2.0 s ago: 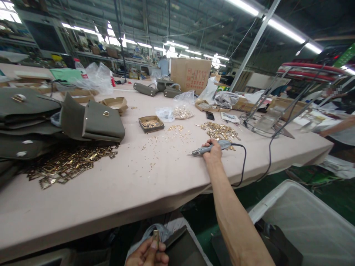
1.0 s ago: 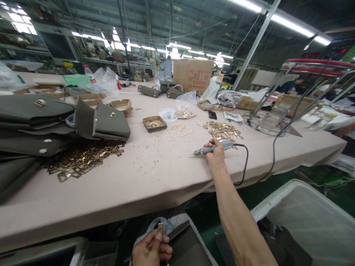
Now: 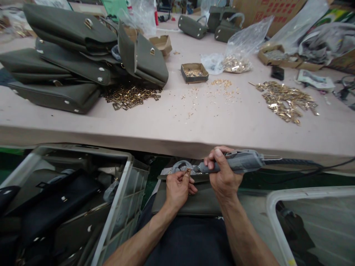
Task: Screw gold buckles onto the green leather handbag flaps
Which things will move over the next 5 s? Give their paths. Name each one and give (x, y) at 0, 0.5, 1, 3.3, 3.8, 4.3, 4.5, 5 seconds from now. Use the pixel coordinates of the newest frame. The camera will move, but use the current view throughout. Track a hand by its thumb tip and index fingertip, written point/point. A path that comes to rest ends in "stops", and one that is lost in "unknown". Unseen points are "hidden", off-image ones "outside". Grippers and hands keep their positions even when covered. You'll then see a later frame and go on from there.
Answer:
gray electric screwdriver: (229, 163) (225, 163) (216, 163) (272, 115) stops
green leather handbag: (191, 195) (190, 196) (190, 199) hidden hidden (204, 187) stops
right hand: (216, 150)/(217, 151) (209, 151)/(212, 152) (192, 157)/(195, 157) (284, 101)/(280, 110) (283, 101)/(280, 111) (277, 104)/(279, 111) (276, 105)/(280, 112) (280, 104)/(280, 111)

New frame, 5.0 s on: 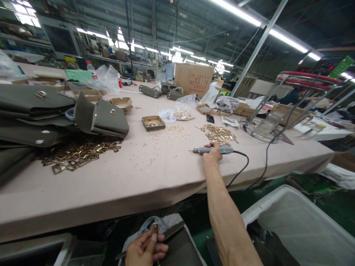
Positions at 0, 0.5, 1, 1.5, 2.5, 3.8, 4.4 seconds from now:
gray electric screwdriver: (214, 150) (215, 151) (215, 151) (215, 165) (184, 209) (183, 211) (183, 212)
green leather handbag: (177, 248) (178, 250) (178, 252) outside outside stops
right hand: (214, 142)/(217, 147) (216, 141)/(218, 147) (216, 142)/(218, 148) (216, 153)/(219, 156) (181, 197)/(183, 196) (180, 199)/(182, 198) (180, 200)/(182, 199)

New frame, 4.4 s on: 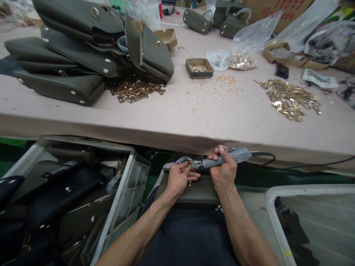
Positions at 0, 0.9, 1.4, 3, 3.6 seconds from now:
gray electric screwdriver: (222, 160) hidden hidden (261, 109) (261, 110)

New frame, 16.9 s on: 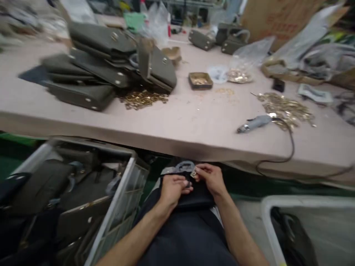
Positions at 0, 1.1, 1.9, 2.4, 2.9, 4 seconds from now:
black leather handbag: (190, 194) (195, 198) (193, 199) (193, 199) (197, 199) (200, 199)
gold buckle: (194, 174) (196, 186) (194, 183) (195, 181) (195, 178) (200, 175)
left hand: (192, 183)/(191, 184) (199, 188)/(197, 186) (197, 184)/(192, 182) (193, 180)/(194, 179) (194, 180)/(197, 184) (200, 180)/(200, 172)
right hand: (195, 166)/(194, 165) (194, 181)/(193, 180) (197, 185)/(193, 181) (199, 183)/(189, 181) (199, 175)/(195, 174) (202, 173)/(200, 171)

